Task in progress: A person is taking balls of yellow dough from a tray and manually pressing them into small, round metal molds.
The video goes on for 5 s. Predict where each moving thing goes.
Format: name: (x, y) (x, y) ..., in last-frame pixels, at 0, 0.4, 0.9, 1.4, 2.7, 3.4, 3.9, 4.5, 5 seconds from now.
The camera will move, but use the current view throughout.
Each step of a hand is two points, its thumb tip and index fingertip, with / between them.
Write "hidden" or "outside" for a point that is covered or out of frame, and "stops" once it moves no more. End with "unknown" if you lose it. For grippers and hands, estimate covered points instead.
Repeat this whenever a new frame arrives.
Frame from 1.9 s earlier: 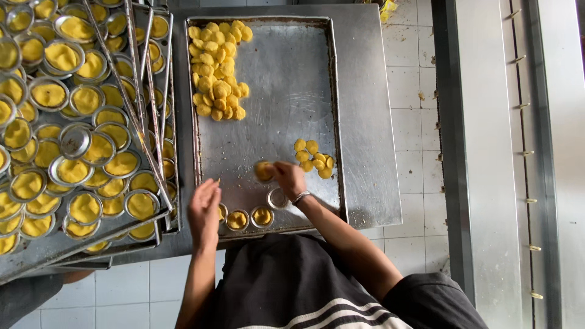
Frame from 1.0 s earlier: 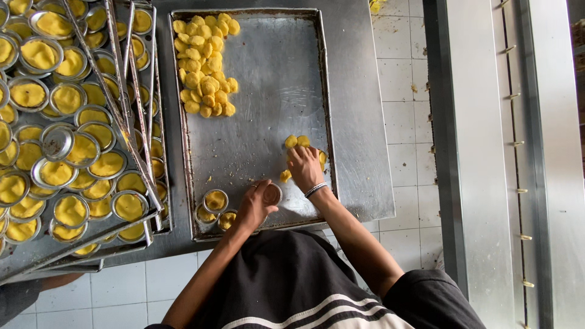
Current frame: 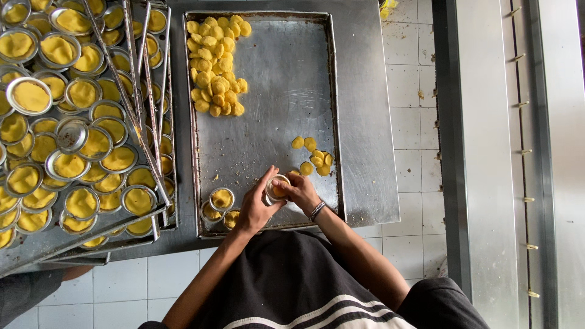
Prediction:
small round metal mold: (277, 187) (271, 191) (241, 206) (244, 192) stops
small round metal mold: hidden hidden (285, 189) (287, 184) (240, 215) (225, 209) stops
small round metal mold: hidden hidden (275, 199) hidden (273, 192) (278, 195) (277, 188) (276, 182) (244, 217)
yellow dough piece: (278, 189) (271, 192) (241, 207) (243, 195) stops
yellow dough piece: (297, 143) (297, 143) (297, 143) (299, 154) (242, 214) (225, 209) stops
yellow dough piece: hidden hidden hidden hidden (307, 168) (308, 168) (279, 187) (276, 183) (246, 216)
left hand: (288, 202)/(272, 166) (268, 189)/(264, 185) (241, 195)/(238, 187) (281, 191)/(283, 176) (241, 208)/(241, 201) (281, 206)/(276, 181) (289, 198)/(279, 177) (277, 183)/(273, 166) (251, 209)/(239, 188)
right hand: (275, 181)/(283, 186) (271, 183)/(279, 193) (286, 162)/(286, 153) (294, 160)/(302, 153) (284, 194)/(276, 185) (307, 171)/(312, 165) (286, 188)/(286, 185) (275, 179)/(276, 169) (323, 161)/(322, 157)

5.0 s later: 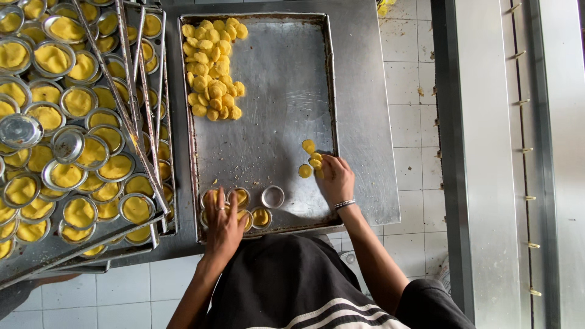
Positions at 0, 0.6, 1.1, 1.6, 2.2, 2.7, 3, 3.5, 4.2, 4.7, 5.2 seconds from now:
small round metal mold: (272, 196) (272, 192) (278, 184) (241, 202) hidden hidden hidden hidden hidden hidden hidden
small round metal mold: hidden hidden hidden (271, 191) (269, 198) (261, 194) (262, 190) (258, 199) (244, 205) stops
small round metal mold: hidden hidden hidden hidden hidden (277, 186) (277, 186) (277, 186) (284, 175) (285, 167) (274, 169)
yellow dough piece: (308, 146) (296, 151) (277, 186) (241, 202) hidden hidden hidden hidden hidden hidden hidden
yellow dough piece: hidden hidden hidden (304, 169) (304, 169) (285, 172) (263, 190) (258, 199) (246, 205) hidden hidden
left hand: (248, 212)/(236, 191) (277, 206)/(270, 177) (283, 200)/(269, 166) (232, 209)/(232, 190) (267, 198)/(268, 190) (252, 188)/(256, 183) (259, 186)/(259, 176) (264, 207)/(257, 186) (246, 202)/(246, 193) (269, 179)/(266, 167) (259, 175)/(260, 167)
right hand: (320, 162)/(319, 158) (292, 159)/(302, 147) (274, 190)/(284, 168) (275, 194)/(275, 180) (268, 212)/(270, 180) (284, 178)/(286, 165) (267, 190)/(268, 175) (265, 192)/(265, 197) (278, 187)/(283, 163) (275, 179)/(285, 154) (276, 169)/(290, 151)

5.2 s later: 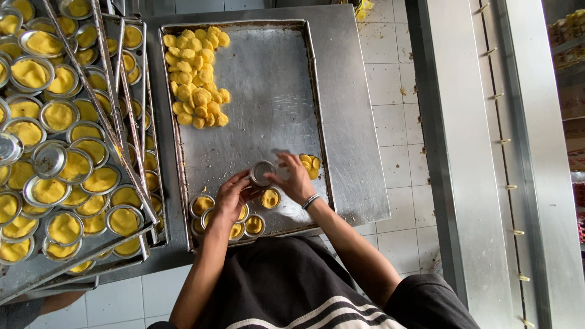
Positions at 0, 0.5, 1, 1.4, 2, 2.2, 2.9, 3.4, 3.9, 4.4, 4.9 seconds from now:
small round metal mold: (263, 173) (250, 176) (255, 156) (254, 174) (270, 171) (268, 170) (241, 225) (243, 225) stops
small round metal mold: hidden hidden (275, 172) (275, 172) (275, 172) (275, 172) (275, 172) (279, 171) (271, 164) (269, 178) (272, 196)
yellow dough piece: hidden hidden (314, 149) (315, 142) (273, 173) (268, 170) (242, 226) (244, 225) (246, 224) stops
yellow dough piece: hidden hidden hidden (301, 146) (301, 146) (301, 146) (301, 146) (289, 156) (271, 164) (269, 180) (272, 196)
left hand: (248, 179)/(248, 171) (242, 181)/(239, 182) (246, 164)/(246, 157) (238, 167)/(244, 172) (263, 163)/(263, 153) (274, 171)/(264, 151) (245, 220)/(229, 199) (275, 166)/(269, 167) (269, 164)/(264, 157) (256, 178)/(253, 172) (214, 265)/(229, 240)
right hand: (265, 173)/(278, 154) (296, 166)/(299, 159) (318, 149)/(320, 142) (318, 140)/(321, 135) (276, 167)/(278, 160) (276, 163)/(279, 154) (282, 190)/(279, 192) (285, 162)/(293, 152) (272, 169)/(277, 148) (276, 171)/(273, 170) (262, 294)/(233, 275)

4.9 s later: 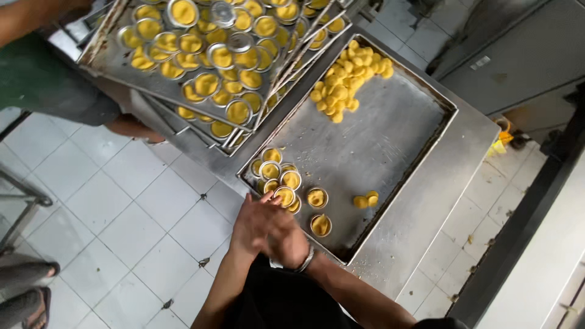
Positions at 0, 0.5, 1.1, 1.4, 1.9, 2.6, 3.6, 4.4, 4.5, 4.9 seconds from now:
left hand: (248, 193)/(271, 189) (51, 298)/(74, 263) outside outside outside outside outside outside outside outside
right hand: (260, 244)/(256, 211) (113, 295)/(91, 281) (28, 203)/(40, 188) (69, 181)/(76, 171) outside outside outside outside outside outside

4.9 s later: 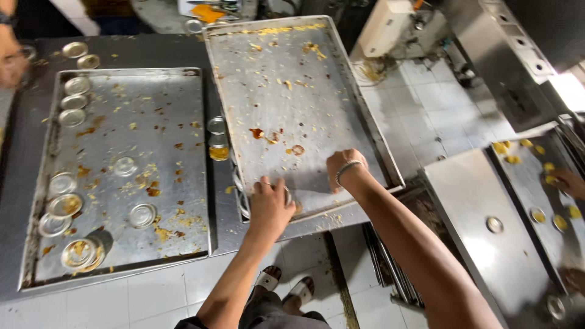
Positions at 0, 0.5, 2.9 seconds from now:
stack of empty metal molds: (282, 196) (271, 294) outside
stack of empty metal molds: (336, 179) (400, 192) outside
left hand: (292, 205)/(281, 184) (272, 283)/(281, 274) outside
right hand: (336, 191)/(340, 174) (388, 198)/(387, 171) outside

